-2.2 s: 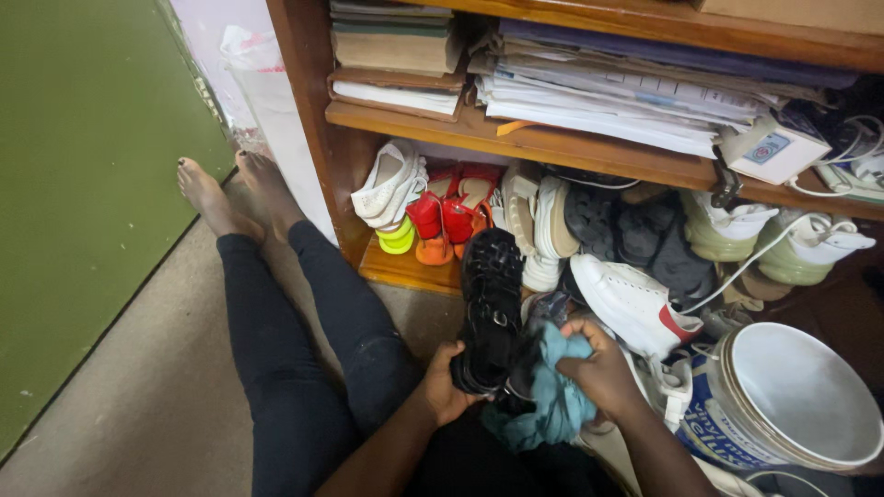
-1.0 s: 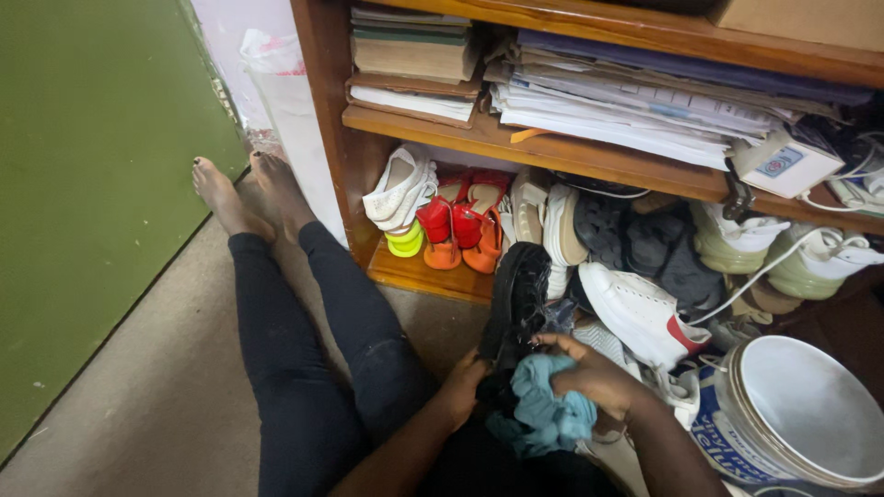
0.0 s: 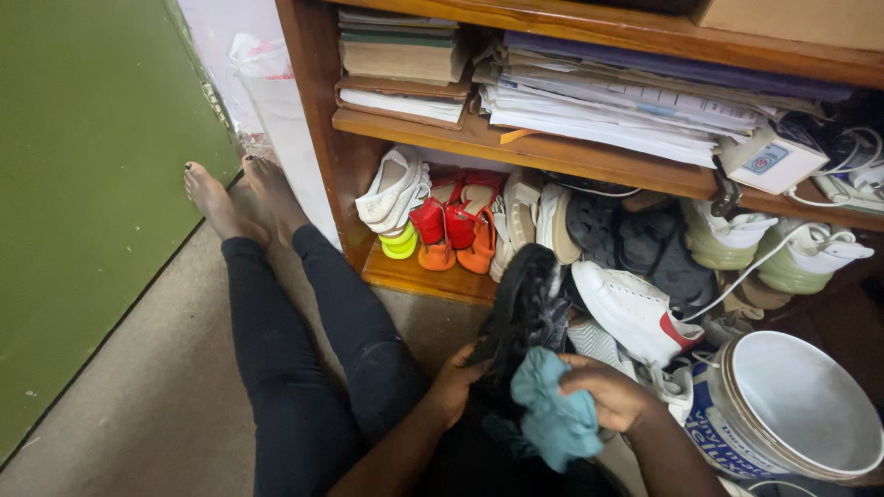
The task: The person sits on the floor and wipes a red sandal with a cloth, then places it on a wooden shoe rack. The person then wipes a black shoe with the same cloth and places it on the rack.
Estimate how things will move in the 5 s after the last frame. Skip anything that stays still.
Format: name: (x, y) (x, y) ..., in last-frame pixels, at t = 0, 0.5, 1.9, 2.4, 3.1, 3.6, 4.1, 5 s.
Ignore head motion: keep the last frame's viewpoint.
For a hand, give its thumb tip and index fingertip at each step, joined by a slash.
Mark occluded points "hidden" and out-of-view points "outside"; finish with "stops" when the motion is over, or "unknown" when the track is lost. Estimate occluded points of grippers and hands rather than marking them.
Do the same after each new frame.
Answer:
black buckled sandal: (519, 320) (495, 362) (515, 331) (507, 336) (482, 341) (476, 339) (466, 345) (480, 347)
teal cloth: (555, 407) (561, 389) (515, 393) (537, 378) (519, 368) (514, 384) (498, 380) (521, 397)
left hand: (487, 363)/(494, 346) (458, 336)/(482, 340) (488, 383)/(481, 351) (491, 384)/(478, 350) (476, 342)/(508, 355) (466, 335)/(497, 354) (454, 333)/(491, 347) (468, 342)/(501, 357)
right hand: (559, 389)/(534, 367) (577, 371)/(554, 336) (519, 377)/(502, 342) (526, 314)/(558, 302) (517, 326)/(524, 312) (518, 380)/(530, 397) (497, 378)/(503, 364) (509, 360)/(489, 336)

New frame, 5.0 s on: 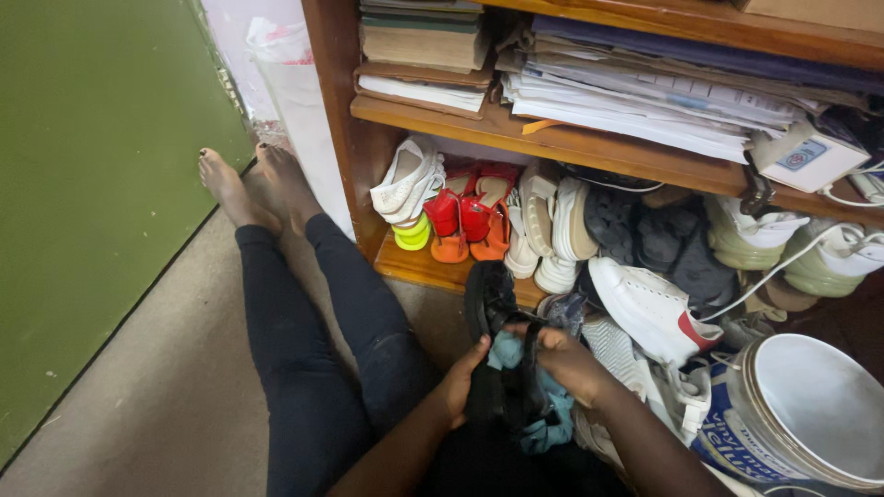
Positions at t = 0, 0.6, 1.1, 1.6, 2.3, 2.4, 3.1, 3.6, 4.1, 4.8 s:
black buckled sandal: (497, 342) (484, 338) (498, 340) (472, 332) (463, 322) (472, 328) (482, 326) (503, 342) (504, 348) (509, 337)
teal cloth: (539, 393) (549, 420) (538, 401) (553, 399) (484, 330) (500, 330) (518, 362) (540, 324) (538, 337) (557, 337)
left hand: (485, 337)/(518, 353) (468, 328)/(510, 340) (492, 341)/(519, 356) (459, 324)/(490, 332) (470, 329)/(487, 326) (481, 334)/(492, 328) (489, 341)/(493, 332) (498, 350)/(482, 335) (500, 370)/(500, 344) (504, 352)/(513, 346)
right hand: (527, 356)/(507, 331) (528, 375)/(522, 349) (552, 317)/(518, 314) (568, 329)/(564, 335) (454, 344)/(470, 292) (457, 319)/(484, 265) (493, 299)/(500, 309) (536, 280)/(541, 269) (525, 254)/(501, 271) (565, 246)/(549, 257)

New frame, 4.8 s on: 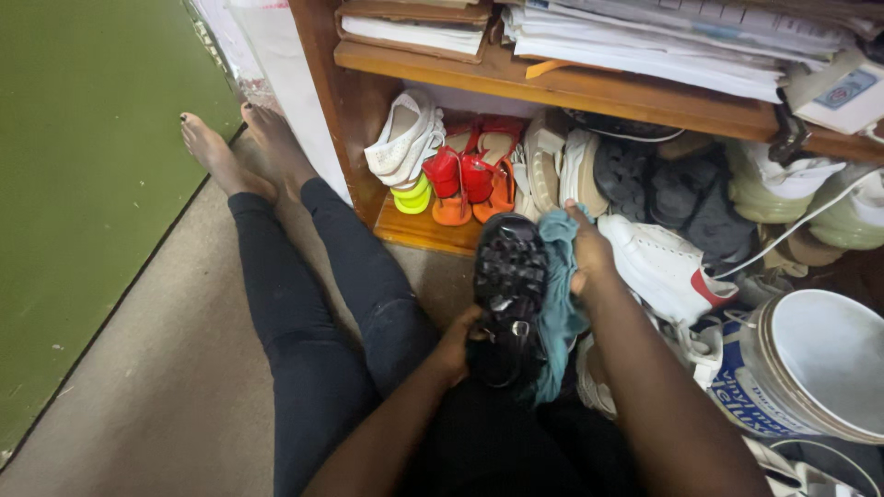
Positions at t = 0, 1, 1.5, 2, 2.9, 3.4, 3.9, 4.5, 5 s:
black buckled sandal: (508, 298) (451, 287) (506, 317) (529, 308) (460, 262) (456, 255) (428, 267) (478, 260) (477, 263)
teal cloth: (558, 297) (501, 345) (549, 333) (563, 312) (508, 307) (521, 334) (523, 352) (517, 369) (541, 377)
left hand: (503, 313)/(512, 307) (478, 304)/(483, 295) (512, 324)/(520, 308) (504, 324)/(484, 288) (472, 272)/(488, 264) (439, 263)/(458, 251) (427, 269)/(448, 252) (506, 274)/(509, 269) (513, 273)/(511, 267)
right hand: (568, 202)/(551, 214) (518, 362)/(515, 357) (535, 255)/(526, 243) (567, 211)/(559, 214) (534, 263)/(519, 243) (520, 310)/(529, 248) (513, 314)/(552, 334) (526, 334)/(526, 262) (515, 311)/(522, 275)

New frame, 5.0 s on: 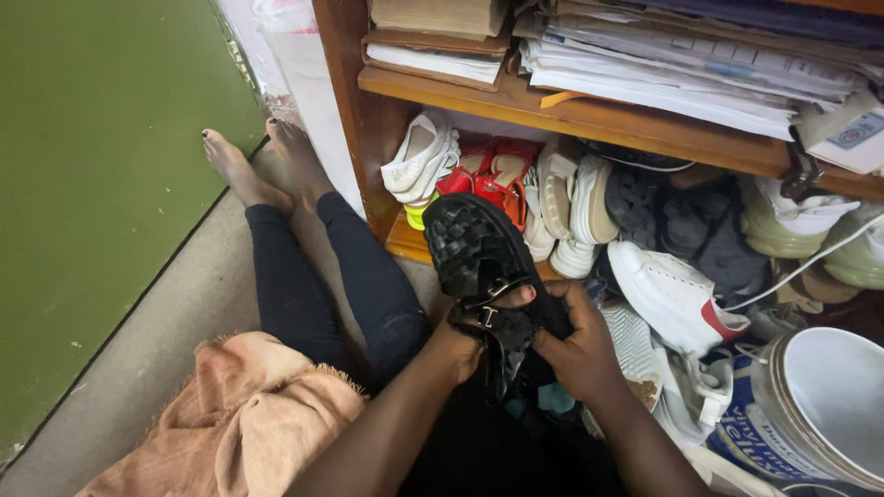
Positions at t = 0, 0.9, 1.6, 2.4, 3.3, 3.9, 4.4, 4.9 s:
black buckled sandal: (495, 283) (483, 285) (524, 300) (542, 306) stops
teal cloth: (552, 400) (555, 393) (235, 334) stops
peach towel: (249, 425) (249, 425) (249, 425) (244, 434) outside (177, 240) (270, 312) (273, 295)
left hand: (529, 294)/(526, 288) (515, 286)/(504, 272) (511, 299)/(522, 300) (279, 372)/(271, 365) (243, 251)/(246, 242) (233, 404)/(259, 374) (269, 323)/(208, 293) (197, 284)/(200, 304)
right hand: (528, 332)/(537, 297) (550, 324)/(546, 322) (542, 315)/(537, 288) (356, 410)/(340, 352) outside (434, 250)/(427, 232) (396, 294)/(403, 293) (338, 288)/(341, 264)

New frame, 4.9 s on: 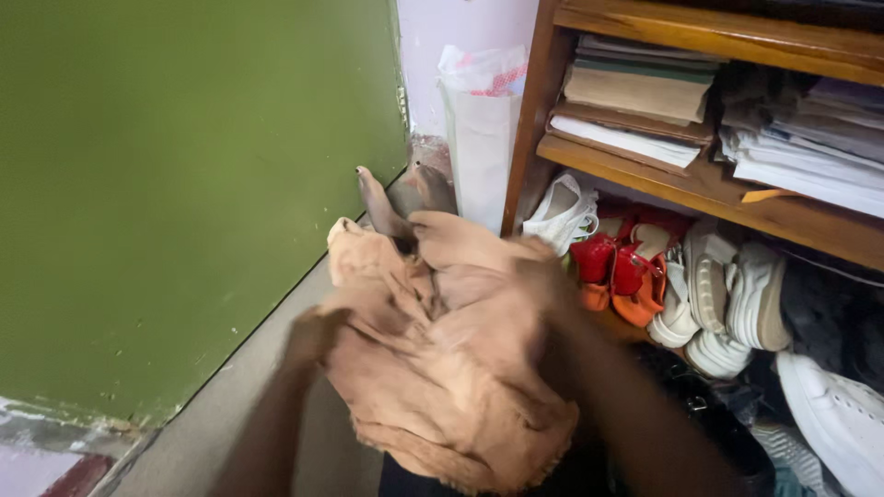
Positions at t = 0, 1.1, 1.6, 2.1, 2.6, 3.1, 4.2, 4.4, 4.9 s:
black buckled sandal: (698, 414) (698, 414) (698, 414) (698, 414) (698, 414) (698, 414) (682, 427) (665, 416) (660, 425)
teal cloth: (718, 483) (718, 483) (718, 483) (718, 483) (718, 483) (718, 483) outside outside outside
peach towel: (445, 352) (429, 378) (383, 227) (438, 291) (492, 337) (472, 386) (466, 349) stops
left hand: (344, 312)/(339, 329) (324, 411)/(333, 418) (219, 147)/(212, 149) (480, 382)/(444, 349) (443, 345)/(430, 331) (382, 427)/(360, 418) (669, 450)/(664, 452) (650, 436)/(646, 449) (663, 429)/(670, 437)
right hand: (475, 343)/(475, 317) (476, 263)/(471, 278) (398, 102)/(385, 61) (553, 391)/(556, 360) (685, 439)/(667, 428) outside outside (790, 424)/(819, 407) (748, 493)/(772, 433)

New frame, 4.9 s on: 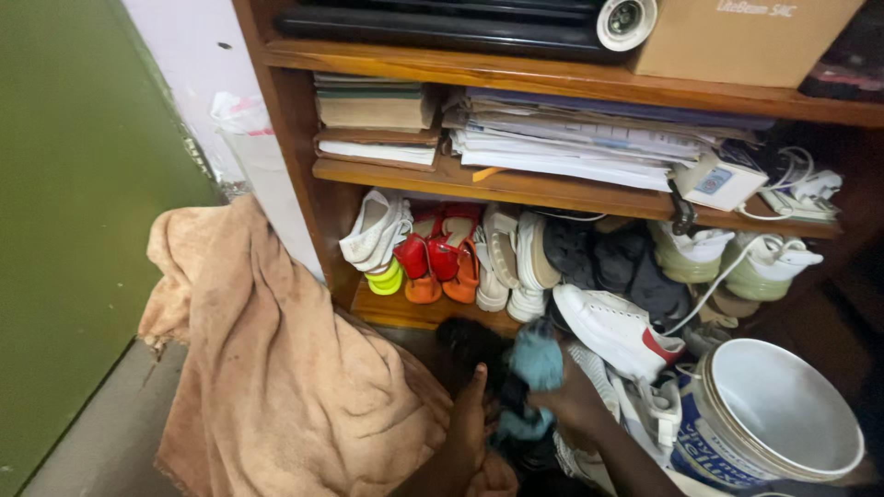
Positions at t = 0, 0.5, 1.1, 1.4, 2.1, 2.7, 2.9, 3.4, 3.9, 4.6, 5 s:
black buckled sandal: (486, 370) (486, 360) (500, 369) (493, 382) (506, 408) (512, 394) (506, 396) (552, 348) (475, 366) (482, 369) (473, 366)
teal cloth: (530, 376) (592, 378) (557, 399) (528, 380) (519, 361) (561, 363) (550, 385) (608, 318) (518, 373) (535, 416) (535, 390)
left hand: (480, 372)/(494, 376) (472, 379)/(470, 362) (481, 395)/(492, 372) (496, 400)/(515, 382) (514, 406)/(528, 405) (506, 379)/(535, 379) (500, 375)/(529, 377) (485, 380)/(516, 381) (478, 385)/(488, 379) (462, 373)/(487, 373) (469, 376)/(489, 373)
right hand: (525, 395)/(544, 343) (617, 388)/(606, 365) (548, 376)/(554, 361) (520, 400)/(518, 365) (500, 322)/(516, 313) (575, 316)/(540, 315) (548, 353)/(519, 350) (564, 323)/(579, 315) (506, 380)/(520, 351) (515, 444)/(516, 400) (518, 431)/(520, 395)

